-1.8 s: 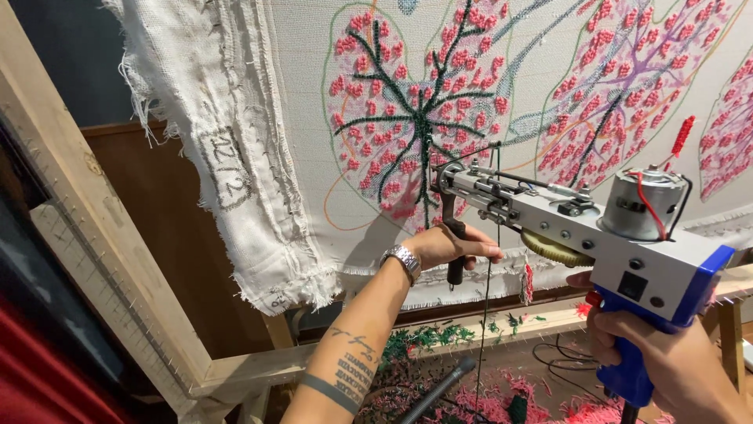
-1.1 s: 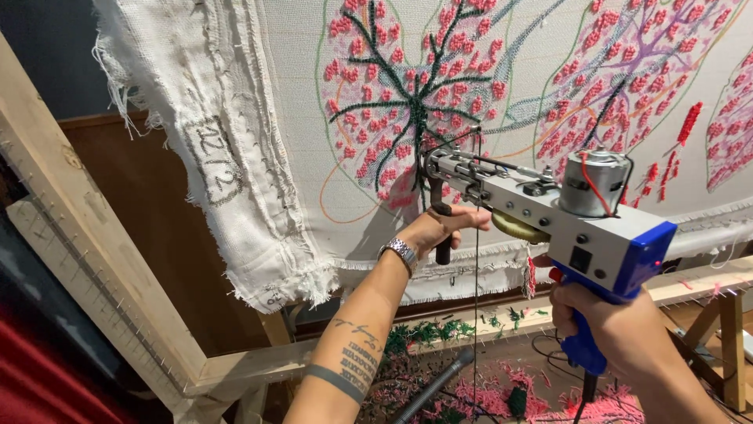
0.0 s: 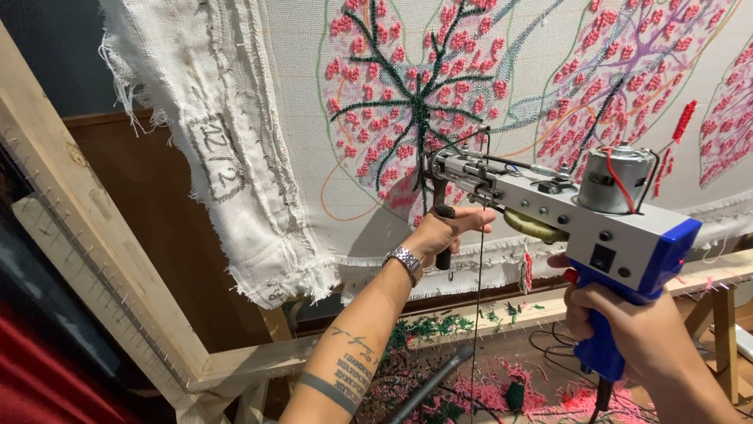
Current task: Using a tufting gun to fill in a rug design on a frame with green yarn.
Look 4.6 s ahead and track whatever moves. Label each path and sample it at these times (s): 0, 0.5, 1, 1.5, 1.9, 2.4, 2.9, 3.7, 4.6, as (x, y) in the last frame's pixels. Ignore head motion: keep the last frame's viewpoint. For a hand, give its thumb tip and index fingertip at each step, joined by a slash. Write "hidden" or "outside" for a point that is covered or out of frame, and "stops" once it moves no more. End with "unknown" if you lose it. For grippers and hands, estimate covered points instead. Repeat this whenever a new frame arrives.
blue and silver tufting gun: (576, 224) (510, 223) (509, 222) (517, 221) (516, 220) (517, 219) (521, 215) (536, 196) (657, 216)
left hand: (485, 214)/(490, 216) (438, 196)/(408, 185) (423, 187)/(394, 191) (418, 189)/(391, 191) (418, 185)/(393, 190) (417, 183)/(392, 186) (417, 178)/(392, 182) (424, 168)/(401, 172) (522, 215)/(527, 221)
right hand: (571, 294)/(562, 265) (498, 281)/(493, 256) (489, 278)/(484, 267) (499, 278)/(491, 268) (496, 276)/(491, 268) (499, 274)/(493, 265) (502, 270)/(496, 262) (519, 260)/(511, 241) (656, 296)/(641, 267)

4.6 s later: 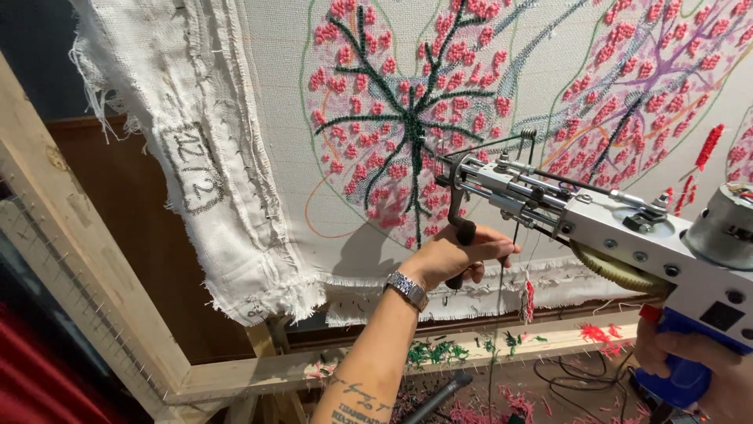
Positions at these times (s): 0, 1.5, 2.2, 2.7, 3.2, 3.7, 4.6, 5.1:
blue and silver tufting gun: (659, 253) (703, 207) (625, 260) (620, 258) (609, 255) (607, 253) (652, 256) (657, 219)
left hand: (508, 245)/(517, 250) (419, 132)/(414, 121) (477, 271)/(475, 258) (482, 273)/(489, 275) (475, 271)/(471, 273) (482, 264)/(477, 274) (494, 252)/(488, 282) (467, 230)/(475, 248)
right hand: (658, 341)/(643, 306) (719, 322)/(678, 272) (657, 335)/(617, 311) (649, 330)/(596, 297) (634, 327)/(581, 296) (630, 323)/(592, 297) (659, 322)/(650, 320) (657, 294)/(646, 284)

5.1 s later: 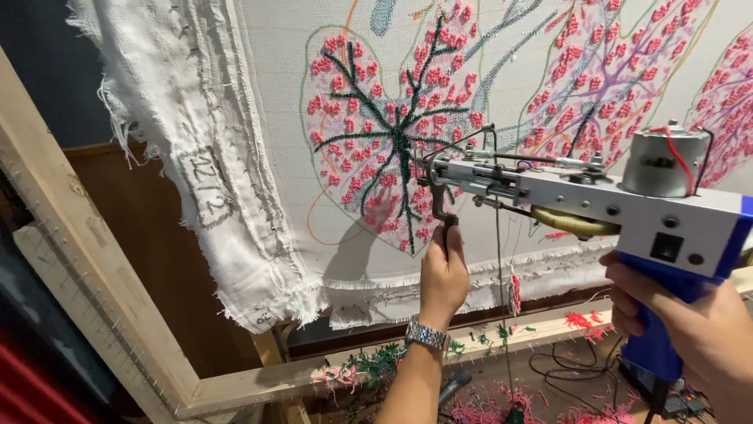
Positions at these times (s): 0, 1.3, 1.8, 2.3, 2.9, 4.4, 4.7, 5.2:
blue and silver tufting gun: (614, 210) (527, 198) (528, 196) (573, 202) (596, 217) (528, 195) (535, 187) (592, 199)
left hand: (455, 229)/(463, 246) (425, 206)/(430, 220) (419, 197)/(425, 205) (435, 201)/(440, 218) (479, 227)/(492, 232) (463, 196)/(465, 193) (466, 187)/(466, 185) (480, 206)/(491, 197)
right hand: (619, 274)/(611, 267) (508, 252)/(515, 257) (506, 248)/(512, 254) (561, 264)/(555, 246) (598, 286)/(588, 263) (507, 248)/(511, 249) (513, 241)/(516, 241) (584, 265)/(575, 246)

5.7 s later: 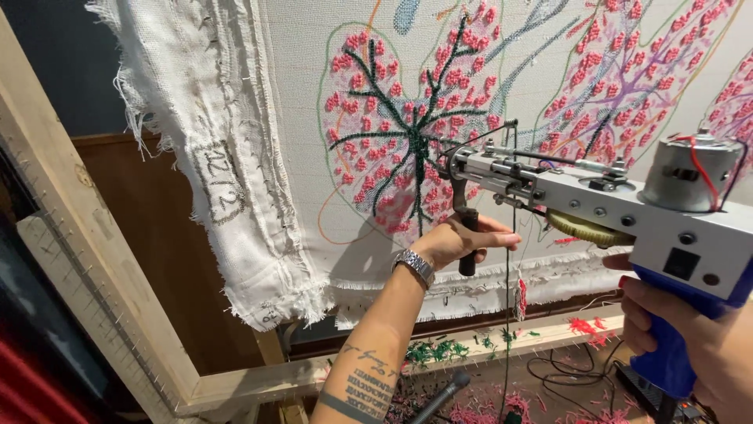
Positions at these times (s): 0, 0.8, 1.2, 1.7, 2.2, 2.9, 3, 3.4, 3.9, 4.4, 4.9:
blue and silver tufting gun: (629, 219) (567, 204) (555, 204) (568, 214) (553, 226) (550, 211) (554, 206) (561, 199) (634, 224) (619, 227) (614, 224)
left hand: (511, 239)/(515, 241) (492, 209)/(495, 208) (485, 201)/(482, 204) (481, 206)/(484, 207) (476, 215)/(475, 216) (471, 202)/(474, 200) (471, 199)/(473, 198) (473, 194)/(473, 194) (507, 223)/(519, 215) (513, 241)/(515, 243) (505, 247)/(496, 250)
right hand: (629, 288)/(612, 266) (555, 265)/(552, 253) (539, 263)/(542, 263) (553, 276)/(546, 272) (536, 287)/(528, 281) (531, 271)/(519, 263) (534, 269)/(522, 260) (540, 264)/(527, 252) (627, 305)/(606, 283) (622, 304)/(606, 277) (614, 298)/(600, 275)

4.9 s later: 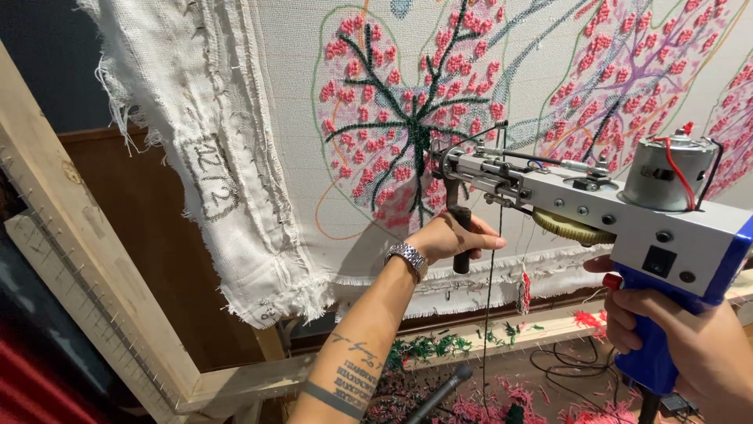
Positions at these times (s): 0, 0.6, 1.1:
blue and silver tufting gun: (614, 218) (567, 216) (557, 207)
left hand: (503, 243)/(495, 246) (493, 212)/(494, 209) (475, 204)/(478, 204)
right hand: (614, 294)/(600, 271) (563, 280)/(555, 254) (547, 269)/(537, 260)

